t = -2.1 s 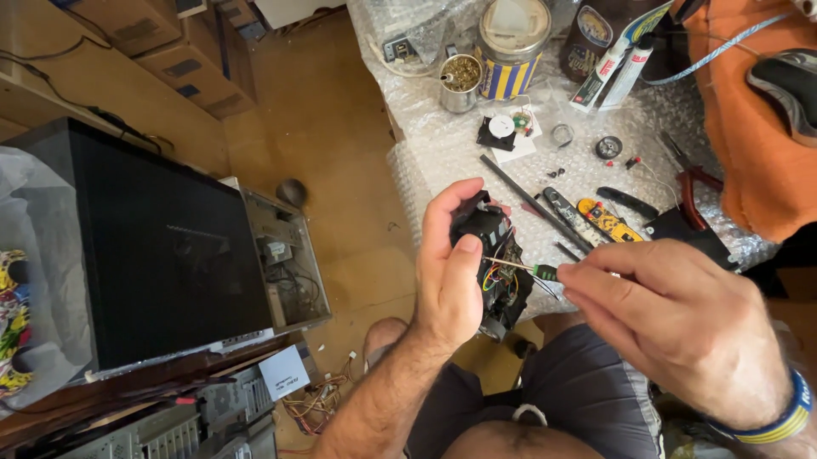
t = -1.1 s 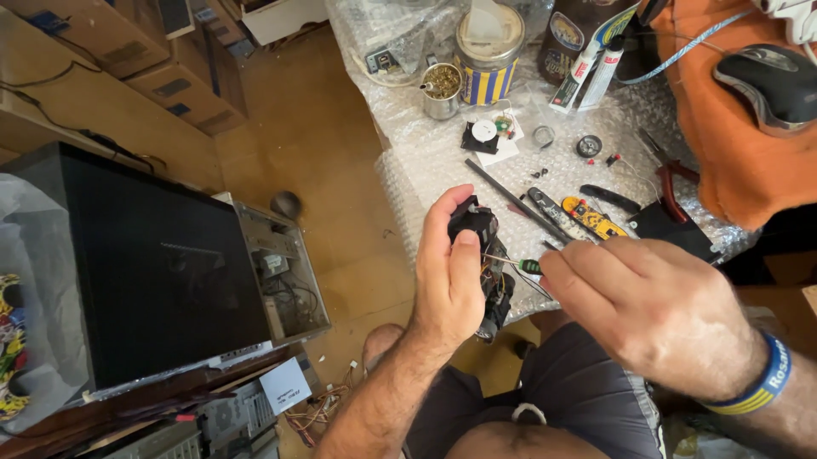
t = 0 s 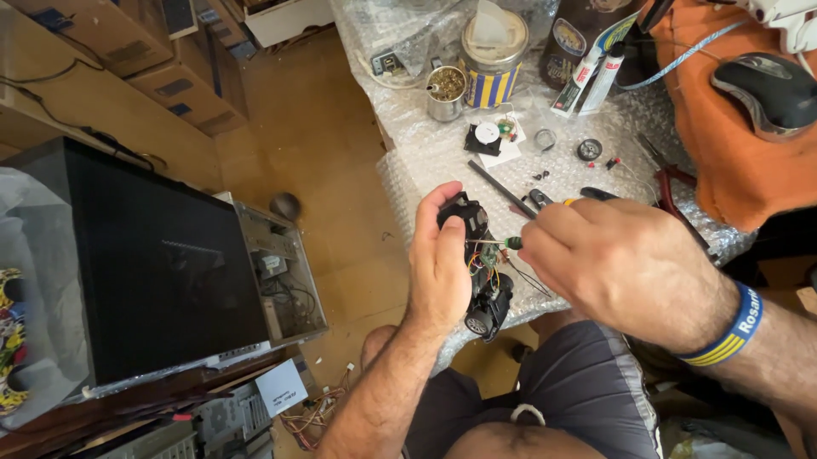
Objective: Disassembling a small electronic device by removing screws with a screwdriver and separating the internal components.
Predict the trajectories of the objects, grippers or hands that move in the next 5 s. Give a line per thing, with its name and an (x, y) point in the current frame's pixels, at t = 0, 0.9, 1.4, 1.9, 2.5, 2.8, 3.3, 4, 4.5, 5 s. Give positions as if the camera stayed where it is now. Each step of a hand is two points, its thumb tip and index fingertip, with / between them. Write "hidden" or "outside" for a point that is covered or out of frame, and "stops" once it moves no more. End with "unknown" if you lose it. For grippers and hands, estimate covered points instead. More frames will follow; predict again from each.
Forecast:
green and black screwdriver: (514, 242) (506, 239) (479, 233) (471, 226) (482, 232) (469, 253) (472, 246) (561, 170) (496, 232) (493, 246)
black toy car chassis with circuit board: (481, 265) (483, 268) (482, 267) (483, 264) (489, 269) (487, 281) (480, 279) (480, 276) (488, 281) (482, 274)
left hand: (452, 223)/(462, 189) (451, 219)/(464, 193) (449, 217)/(462, 194) (447, 212)/(460, 193) (451, 208)/(464, 191) (447, 209)/(462, 193) (446, 215)/(462, 198) (449, 220)/(465, 199) (460, 219)/(473, 195) (443, 206)/(470, 186)
right hand: (534, 243)/(553, 257) (513, 243)/(545, 251) (518, 219)/(528, 236) (502, 217)/(514, 227) (469, 226)/(465, 216) (463, 239)/(468, 231) (472, 234)/(475, 225) (546, 184)/(541, 166) (482, 238)/(467, 208) (474, 239)/(469, 215)

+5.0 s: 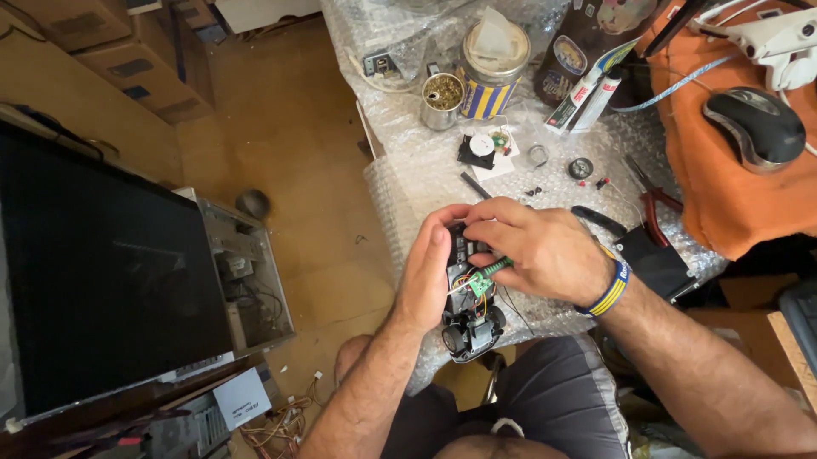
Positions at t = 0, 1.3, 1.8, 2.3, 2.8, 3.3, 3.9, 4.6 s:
green and black screwdriver: (492, 269) (490, 272) (510, 274) (518, 255) (514, 250) (504, 264) (537, 282) (531, 281)
small black gearbox with metal axle: (467, 245) (464, 250) (470, 247) (484, 238) (483, 234) (474, 246) (480, 259) (479, 264)
left hand: (441, 225)/(466, 204) (429, 226)/(476, 216) (428, 229)/(477, 213) (425, 225)/(437, 203) (423, 234)/(443, 207) (490, 268)/(474, 222) (470, 272)/(484, 239) (479, 268)/(489, 247)
right hand: (472, 261)/(467, 235) (475, 267)/(467, 239) (481, 269)/(474, 239) (484, 252)/(484, 220) (480, 247)/(483, 217) (481, 262)/(483, 226) (550, 297)/(539, 275) (544, 298)/(537, 275)

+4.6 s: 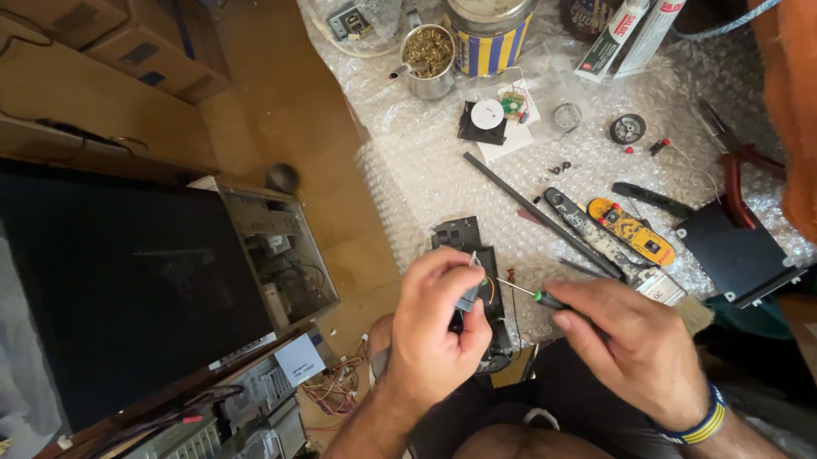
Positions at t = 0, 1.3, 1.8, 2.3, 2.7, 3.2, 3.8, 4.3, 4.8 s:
green and black screwdriver: (544, 298) (527, 306) (532, 303) (527, 272) (538, 244) hidden hidden hidden (622, 203)
small black gearbox with metal axle: (467, 293) (451, 291) (459, 292) (465, 298) (462, 294) (465, 291) (468, 295) (472, 294) (475, 286)
left hand: (469, 296)/(477, 274) (460, 289)/(459, 273) (466, 292)/(462, 269) (451, 299)/(480, 276) (456, 293)/(478, 270) (460, 289)/(479, 267) stops
right hand: (559, 320)/(551, 290) (529, 320)/(538, 298) (542, 321)/(547, 292) (566, 279)/(538, 260) (537, 253)/(506, 251) (498, 278)/(512, 259) (490, 285)/(522, 270) (487, 293)/(523, 270) (486, 300)/(524, 268)

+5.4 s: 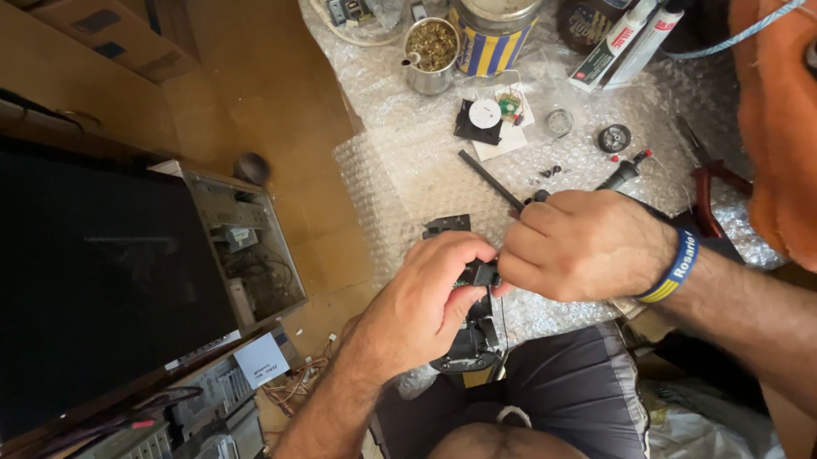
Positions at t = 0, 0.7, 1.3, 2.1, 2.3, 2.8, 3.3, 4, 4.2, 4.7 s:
green and black screwdriver: (617, 177) (571, 155) (564, 298) (539, 298) (537, 319) (532, 311) (540, 307) (509, 346) (502, 338) (500, 324)
small black gearbox with metal axle: (481, 273) (474, 262) (466, 284) (461, 285) (460, 283) (458, 280) (458, 282) (447, 283) (447, 286) (435, 282)
left hand: (476, 285)/(490, 254) (473, 279)/(476, 236) (481, 296)/(446, 285) (481, 298)/(439, 289) (478, 299)/(435, 286) (475, 295)/(438, 283) (475, 299)/(433, 286) (467, 290)/(431, 283) (477, 291)/(437, 280) (451, 289)/(440, 257)
right hand: (488, 271)/(533, 259) (481, 319)/(512, 244) (506, 285)/(538, 288) (490, 281)/(540, 281) (487, 284)/(524, 311) (484, 283)/(512, 291) (482, 285)/(526, 297) (488, 305)/(488, 303) (489, 312)/(482, 300) (548, 297)/(512, 273)

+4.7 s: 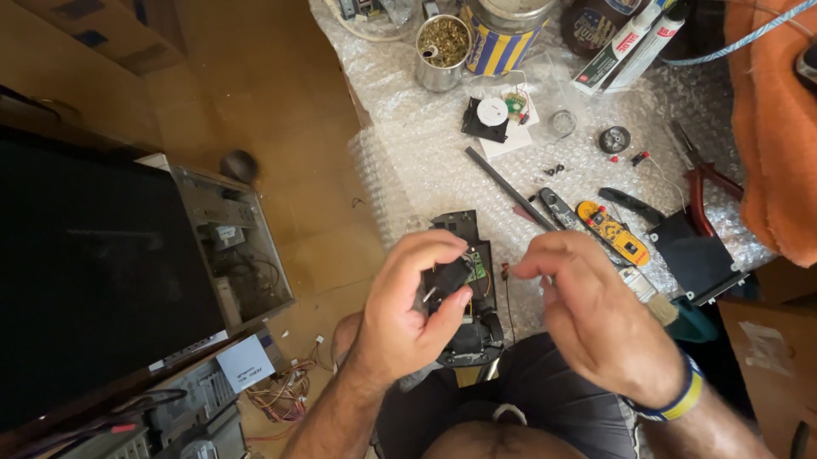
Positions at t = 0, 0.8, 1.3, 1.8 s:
green and black screwdriver: (509, 320) (505, 303) stops
left hand: (463, 284)/(454, 252) (461, 286)/(458, 269) stops
right hand: (555, 294)/(520, 270) (512, 323)/(494, 286) (510, 320)/(493, 286) (520, 312)/(503, 285)

